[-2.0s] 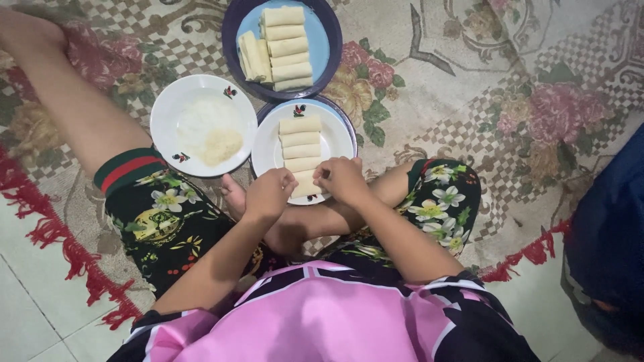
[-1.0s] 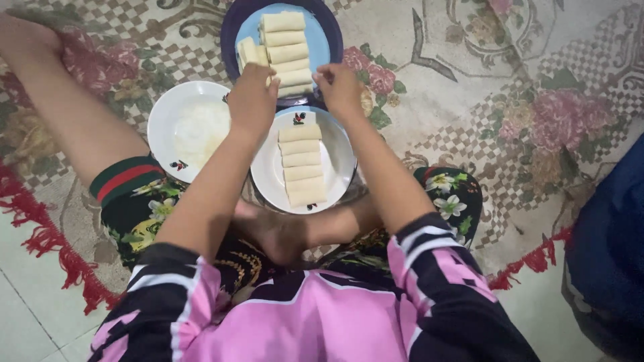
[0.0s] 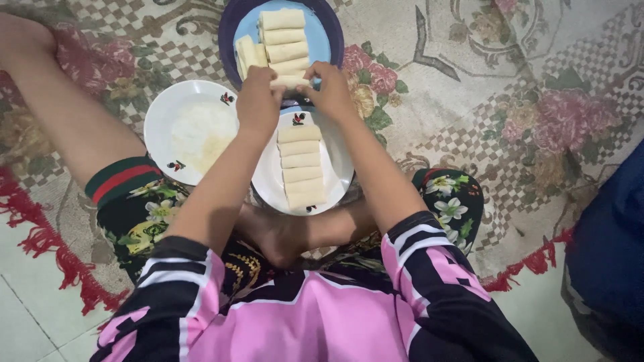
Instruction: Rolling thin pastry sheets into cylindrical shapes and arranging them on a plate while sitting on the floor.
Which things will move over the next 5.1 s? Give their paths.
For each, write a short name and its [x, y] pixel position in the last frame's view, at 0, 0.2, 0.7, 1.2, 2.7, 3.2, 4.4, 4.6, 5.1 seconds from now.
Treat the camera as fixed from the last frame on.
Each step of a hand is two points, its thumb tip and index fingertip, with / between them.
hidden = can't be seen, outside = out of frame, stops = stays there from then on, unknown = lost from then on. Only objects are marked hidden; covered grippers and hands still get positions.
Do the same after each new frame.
rolled pastry sheet: [291, 82] [293, 87] [296, 137] [299, 185] [299, 177] [300, 180] [306, 180] stops
left hand: [279, 91]/[275, 78] [270, 106]/[263, 114] [270, 135]/[287, 147] [297, 193]/[291, 180] [259, 171]/[246, 157] [292, 197]/[291, 193] [276, 64]/[277, 42] [272, 65]/[272, 47] [270, 66]/[271, 49]
right hand: [302, 90]/[308, 82] [306, 97]/[315, 92] [309, 147]/[318, 138] [312, 196]/[318, 186] [313, 190]/[314, 182] [311, 193]/[309, 186] [301, 48]/[297, 32] [301, 56]/[298, 39] [304, 65]/[300, 50]

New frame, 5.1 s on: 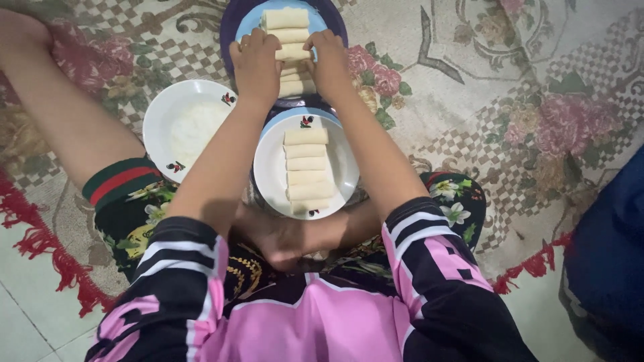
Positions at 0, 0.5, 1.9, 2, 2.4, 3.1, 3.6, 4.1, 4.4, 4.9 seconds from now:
rolled pastry sheet: [292, 51] [303, 147] [308, 175] [308, 175] [308, 169] [308, 169] [308, 169] [308, 169] hidden hidden
rolled pastry sheet: [293, 68] [293, 68] [293, 68] [293, 68] [293, 68] [292, 65] [301, 117] [303, 155] [308, 163] [305, 171]
left hand: [275, 65]/[277, 47] [289, 161]/[290, 149] [296, 188]/[296, 185] [296, 188]/[294, 184] [281, 102]/[276, 97] [280, 71]/[278, 65] [296, 127]/[284, 111] [293, 157]/[291, 147] [299, 163]/[296, 152] [295, 173]/[293, 166]
right hand: [310, 65]/[307, 49] [318, 160]/[317, 146] [324, 188]/[323, 179] [325, 187]/[323, 178] [330, 91]/[327, 83] [303, 66]/[300, 58] [310, 125]/[306, 112] [315, 169]/[310, 157] [317, 163]/[317, 153] [314, 172]/[314, 163]

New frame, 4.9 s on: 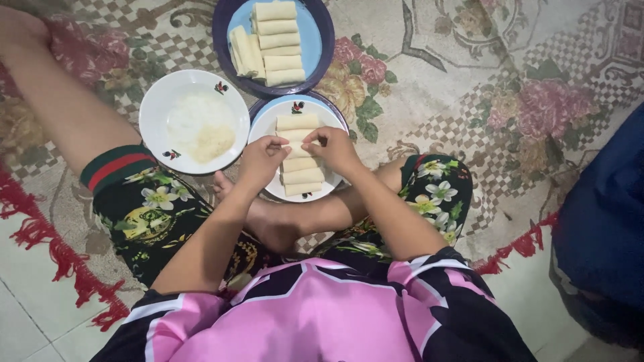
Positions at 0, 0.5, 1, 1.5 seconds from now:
left hand: [288, 152]/[286, 146] [287, 151]/[284, 144] [271, 123]/[265, 119] [274, 19]/[274, 14]
right hand: [307, 150]/[307, 143] [306, 151]/[307, 146] [323, 102]/[324, 100] [296, 15]/[307, 22]

